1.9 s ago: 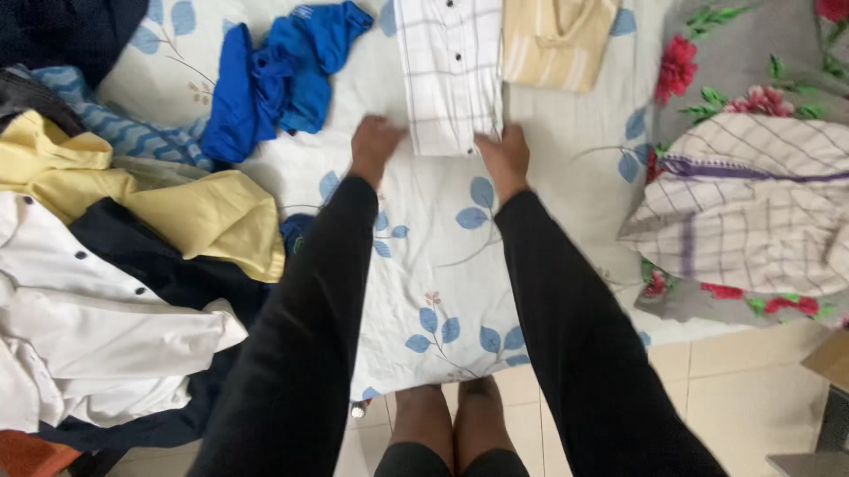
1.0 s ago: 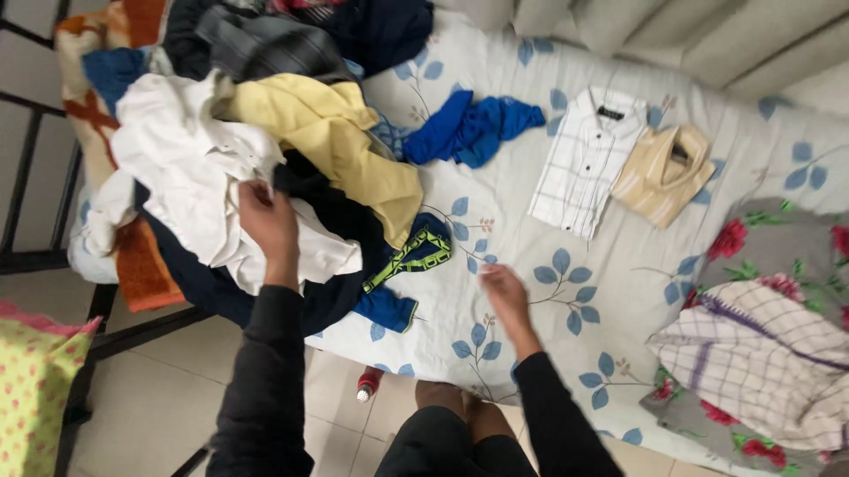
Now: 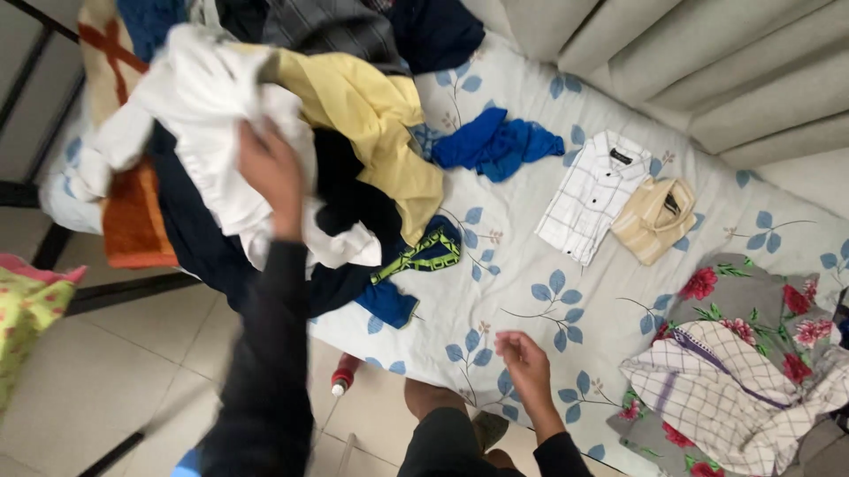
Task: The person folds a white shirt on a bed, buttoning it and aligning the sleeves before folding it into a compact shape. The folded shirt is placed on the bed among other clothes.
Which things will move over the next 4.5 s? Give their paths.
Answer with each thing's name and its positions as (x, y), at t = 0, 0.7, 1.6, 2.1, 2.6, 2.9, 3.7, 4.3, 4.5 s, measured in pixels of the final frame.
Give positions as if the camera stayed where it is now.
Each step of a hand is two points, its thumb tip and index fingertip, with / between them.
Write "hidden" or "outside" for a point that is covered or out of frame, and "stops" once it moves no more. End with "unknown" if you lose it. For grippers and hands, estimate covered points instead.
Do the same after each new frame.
white shirt with dark buttons: (219, 133) outside outside outside outside outside outside outside outside
left hand: (261, 122)/(265, 134) outside/(770, 473) outside outside outside outside (734, 337)/(720, 313) outside outside
right hand: (499, 343)/(495, 338) outside outside outside outside outside outside outside outside

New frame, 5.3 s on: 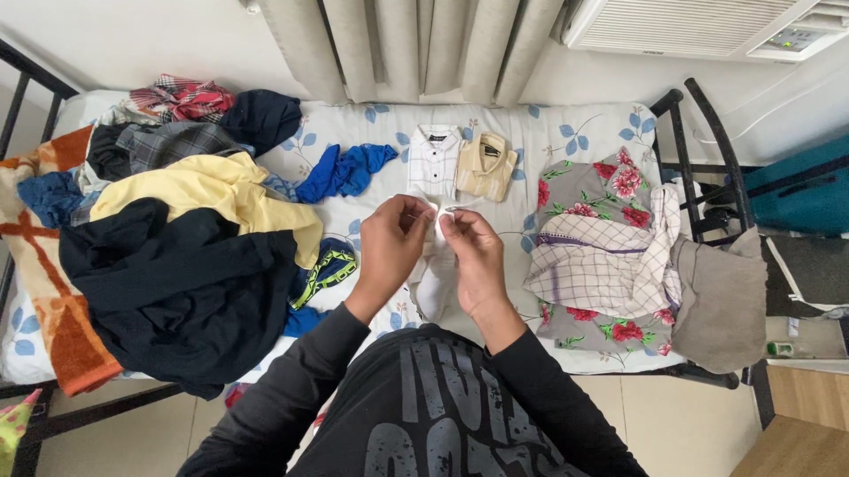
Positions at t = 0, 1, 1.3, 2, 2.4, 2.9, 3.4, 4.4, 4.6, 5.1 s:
left hand: (432, 212)/(427, 213) (441, 230)/(441, 221) (438, 225)/(442, 220) (426, 236)/(425, 242) (413, 241)/(409, 237) (426, 229)/(405, 224) (432, 238)/(429, 219) (441, 248)/(444, 236) (449, 257)/(442, 247) (453, 268)/(448, 260)
right hand: (443, 215)/(446, 212) (450, 231)/(445, 227) (471, 227)/(454, 226) (427, 247)/(431, 242) (424, 251)/(424, 249) (443, 224)/(442, 223) (438, 237)/(438, 224) (455, 245)/(459, 244) (455, 249)/(458, 243) (451, 265)/(448, 237)

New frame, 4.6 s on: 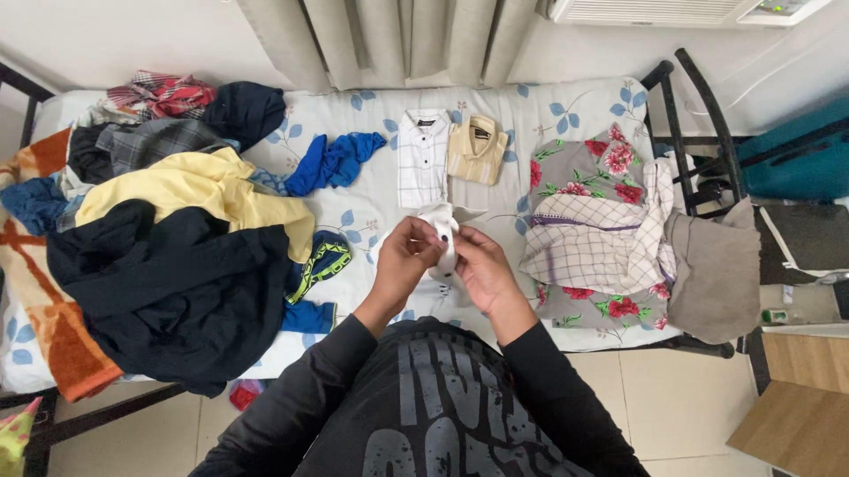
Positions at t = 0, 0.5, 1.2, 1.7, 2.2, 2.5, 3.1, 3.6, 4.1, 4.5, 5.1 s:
white shirt with dark buttons: (440, 265) (435, 255) (423, 266) (430, 271) (431, 277) (431, 276) (433, 277) (426, 291) (434, 293) (423, 281) (428, 278)
left hand: (443, 245)/(435, 235) (447, 255)/(441, 248) (410, 229)/(410, 226) (428, 235)/(428, 236) (433, 236)/(431, 239) (430, 235)/(428, 235) (423, 224)/(427, 230) (418, 227)/(422, 230) (411, 227)/(420, 230) (412, 222)/(417, 229) (426, 227)/(425, 226)
right hand: (448, 236)/(451, 230) (445, 253)/(440, 224) (445, 237)/(438, 234) (437, 238)/(440, 238) (438, 243)/(439, 241) (444, 244)/(439, 235) (429, 234)/(432, 230) (422, 225)/(422, 226) (414, 229)/(423, 227) (421, 231)/(423, 231) (436, 231)/(437, 224)

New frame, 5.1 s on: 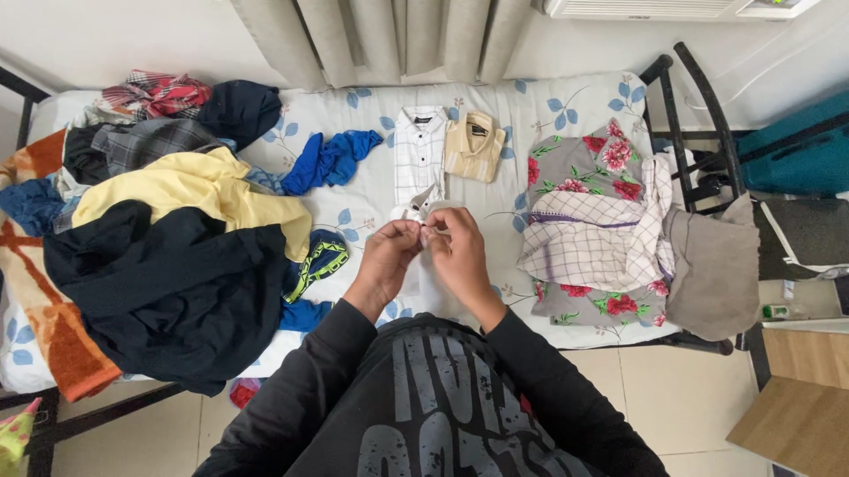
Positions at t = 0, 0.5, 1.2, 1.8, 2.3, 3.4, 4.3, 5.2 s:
white shirt with dark buttons: (422, 278) (419, 278) (432, 263) (427, 257) (421, 277) (423, 280) (413, 280) (423, 282)
left hand: (420, 226)/(419, 225) (414, 224)/(420, 230) (427, 236)/(424, 228) (425, 227)/(416, 223) (427, 244)/(423, 240) (423, 247)/(425, 241) (424, 243)/(424, 238) (416, 246)/(419, 243)
right hand: (429, 231)/(430, 224) (425, 221)/(420, 228) (447, 219)/(435, 217) (455, 208)/(455, 223) (443, 230)/(444, 235) (426, 251)/(430, 252) (433, 247)/(434, 243) (416, 247)/(423, 247)

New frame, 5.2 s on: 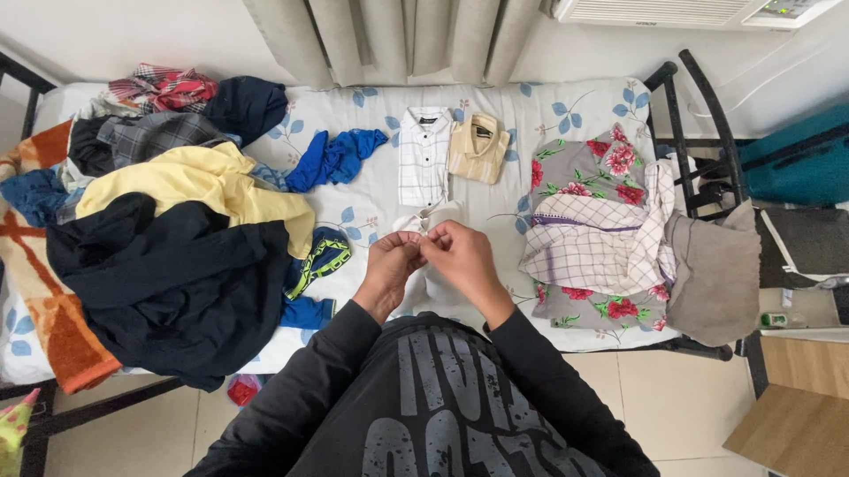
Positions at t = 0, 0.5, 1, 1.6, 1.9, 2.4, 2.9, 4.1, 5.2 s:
white shirt with dark buttons: (427, 278) (423, 281) (417, 279) (413, 278) (417, 271) (430, 265) (453, 242) (413, 289) (426, 287)
left hand: (421, 243)/(424, 239) (415, 233)/(415, 229) (407, 232)/(402, 227) (409, 236)/(406, 227) (395, 232)/(376, 214) (408, 239)/(404, 226) (413, 221)/(412, 194) (414, 259)/(412, 261) (428, 262)/(433, 263)
right hand: (422, 242)/(429, 243) (422, 237)/(423, 227) (416, 233)/(414, 229) (412, 236)/(415, 231) (392, 263)/(404, 243) (440, 223)/(428, 217) (498, 189)/(484, 183) (433, 256)/(437, 257) (439, 260)/(438, 260)

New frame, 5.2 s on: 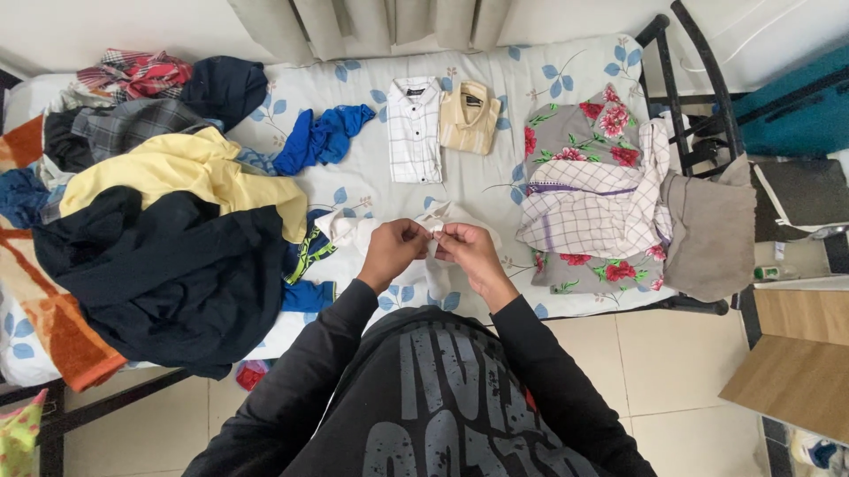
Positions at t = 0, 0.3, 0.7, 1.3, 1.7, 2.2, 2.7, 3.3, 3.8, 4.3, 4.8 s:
white shirt with dark buttons: (424, 262) (426, 263) (424, 262) (422, 263) (423, 264) (425, 266) (422, 256) (415, 253) (422, 244) (435, 234) (425, 239)
left hand: (425, 237)/(430, 238) (421, 231)/(426, 232) (432, 233)/(427, 235) (421, 220)/(422, 229) (421, 227)/(422, 229) (419, 228)/(423, 227) (414, 222)/(414, 222) (414, 224)/(418, 227) (421, 220)/(430, 203) (432, 226)/(424, 215) (419, 236)/(419, 238)
right hand: (436, 234)/(435, 234) (439, 234)/(434, 231) (428, 238)/(430, 233) (424, 235)/(426, 223) (423, 236)/(428, 224) (421, 234)/(425, 231) (423, 227)/(428, 224) (417, 221)/(421, 222) (430, 216)/(425, 213) (442, 199)/(433, 194) (421, 227)/(417, 208)

